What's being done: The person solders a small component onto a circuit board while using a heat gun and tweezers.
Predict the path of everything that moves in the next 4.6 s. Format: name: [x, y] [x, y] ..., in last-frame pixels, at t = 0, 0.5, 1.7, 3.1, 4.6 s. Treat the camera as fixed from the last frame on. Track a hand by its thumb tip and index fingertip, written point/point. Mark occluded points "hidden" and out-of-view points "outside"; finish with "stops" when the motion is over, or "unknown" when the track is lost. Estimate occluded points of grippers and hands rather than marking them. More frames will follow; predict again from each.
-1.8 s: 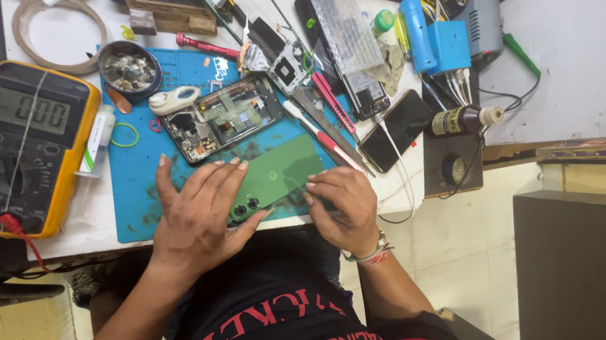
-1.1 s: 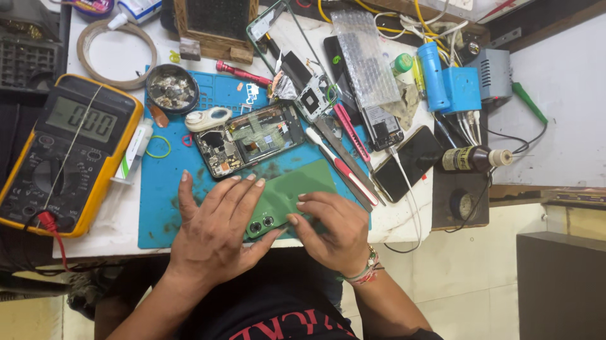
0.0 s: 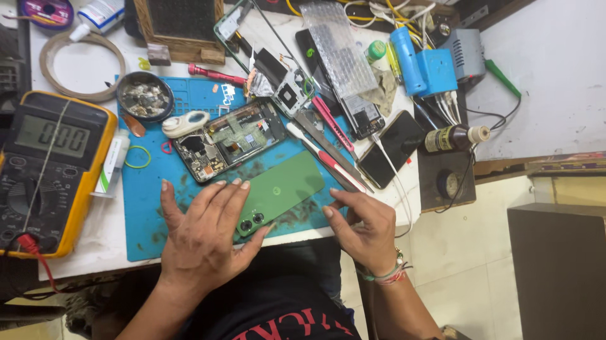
green phone back cover: [274, 193] [274, 190] [282, 188] [287, 189] [265, 188]
left hand: [264, 227]/[242, 182] [264, 224]/[239, 180] [271, 220]/[241, 178] [279, 216]/[245, 183] [287, 289]/[289, 255]
right hand: [327, 208]/[333, 189] [317, 252]/[324, 246] [364, 241]/[365, 223] [372, 229]/[386, 225] [321, 285]/[321, 272]

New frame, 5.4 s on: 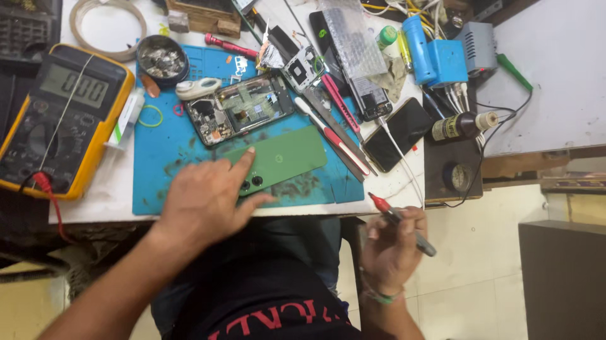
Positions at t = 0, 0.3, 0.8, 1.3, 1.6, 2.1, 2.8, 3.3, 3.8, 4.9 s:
green phone back cover: [275, 160] [290, 144] [291, 166] stops
grey and red marker pen: [402, 225] [387, 221] [336, 193] [319, 181] [318, 179] [327, 179] [323, 176] [326, 175] [331, 177] [351, 169]
left hand: [269, 198]/[250, 149] [272, 174]/[249, 177] [277, 199]/[262, 154] [276, 196]/[269, 153] [276, 194]/[269, 152] [275, 194]/[267, 152] [275, 194]/[268, 153] [275, 193]/[268, 154] [274, 199]/[266, 154] [277, 195]/[267, 149]
right hand: [411, 223]/[406, 214] [385, 221]/[384, 204] [310, 183]/[315, 175] [293, 172]/[300, 165] [293, 168]/[301, 162] [304, 167]/[311, 163] [300, 162]/[307, 160] [305, 162]/[311, 158] [310, 166]/[316, 160] [325, 159]/[333, 155]

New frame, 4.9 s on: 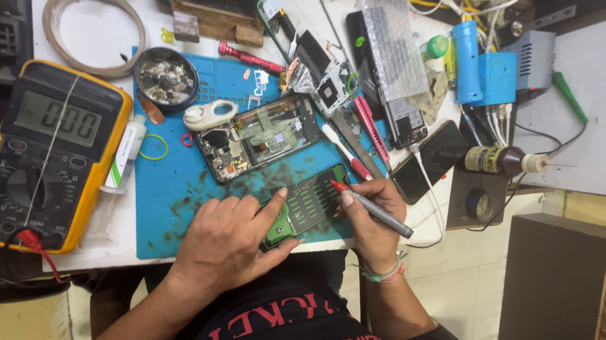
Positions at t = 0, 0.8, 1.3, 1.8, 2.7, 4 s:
grey and red marker pen: [373, 210] [360, 208] [365, 205] [368, 208] [351, 238] [348, 233]
right hand: [345, 196]/[352, 190] [334, 195]/[342, 190] [340, 192]/[348, 187] [343, 190]/[351, 189] [324, 221]/[333, 212] [322, 215]/[332, 210]

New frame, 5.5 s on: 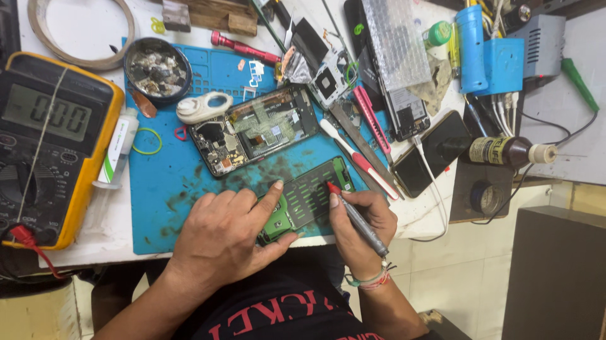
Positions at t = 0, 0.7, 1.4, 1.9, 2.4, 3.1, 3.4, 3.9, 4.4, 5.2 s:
green phone back cover: [303, 197] [300, 205] [300, 205] [300, 205] [300, 205] [299, 208] [297, 209] [296, 205] [294, 205] [292, 211]
grey and red marker pen: [358, 220] [359, 240] [322, 297] [324, 288] [403, 190] [387, 134] stops
left hand: [291, 239]/[278, 186] [294, 251]/[272, 176] [294, 304]/[309, 251] [297, 296]/[307, 233] [279, 247]/[259, 188] [274, 245]/[258, 192] [275, 246]/[255, 195] [275, 241]/[256, 190] [274, 240]/[255, 190] [273, 247]/[255, 199]
right hand: [337, 196]/[345, 198] [334, 223]/[343, 216] [292, 311]/[297, 296] [299, 302]/[309, 286] [395, 192]/[412, 171] [602, 156]/outside [570, 118]/[577, 115] [566, 113]/[572, 110] [572, 116]/[575, 114] [545, 139]/[546, 136]

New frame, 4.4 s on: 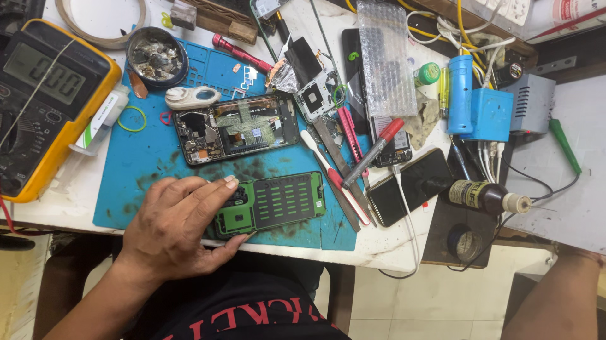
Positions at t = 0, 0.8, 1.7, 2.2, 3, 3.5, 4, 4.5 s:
left hand: [242, 235]/[231, 180] [240, 240]/[229, 188] [237, 244]/[227, 190] [234, 245]/[225, 190] [237, 240]/[231, 186] stops
right hand: [568, 174]/[573, 172] [539, 191]/[541, 189] [596, 250]/outside [366, 254]/[376, 249] [267, 220]/[290, 204] [273, 215]/[296, 205] [279, 213]/[301, 205] [281, 239]/[301, 251]

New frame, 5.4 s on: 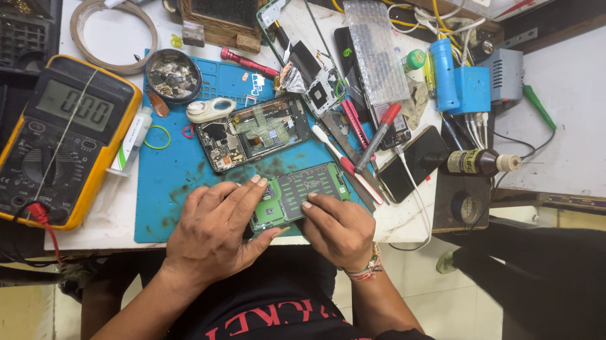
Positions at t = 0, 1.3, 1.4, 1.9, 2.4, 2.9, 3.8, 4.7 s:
green phone back cover: [298, 195] [366, 41] stops
opened phone with exposed circuit board: [253, 132] [253, 132] [253, 132] [253, 132] [253, 132] [264, 139] [270, 190] [264, 191]
left hand: [276, 230]/[261, 179] [273, 230]/[254, 187] [273, 228]/[255, 186] [268, 230]/[251, 179] [258, 172]/[230, 107] [265, 170]/[248, 111] [255, 230]/[221, 179] [252, 227]/[223, 182]
right hand: [309, 214]/[307, 202] [322, 212]/[325, 205] [320, 212]/[323, 207] [291, 210]/[299, 201] [291, 207]/[303, 189] [292, 208]/[303, 192] [303, 207]/[314, 194] [253, 204]/[244, 190]

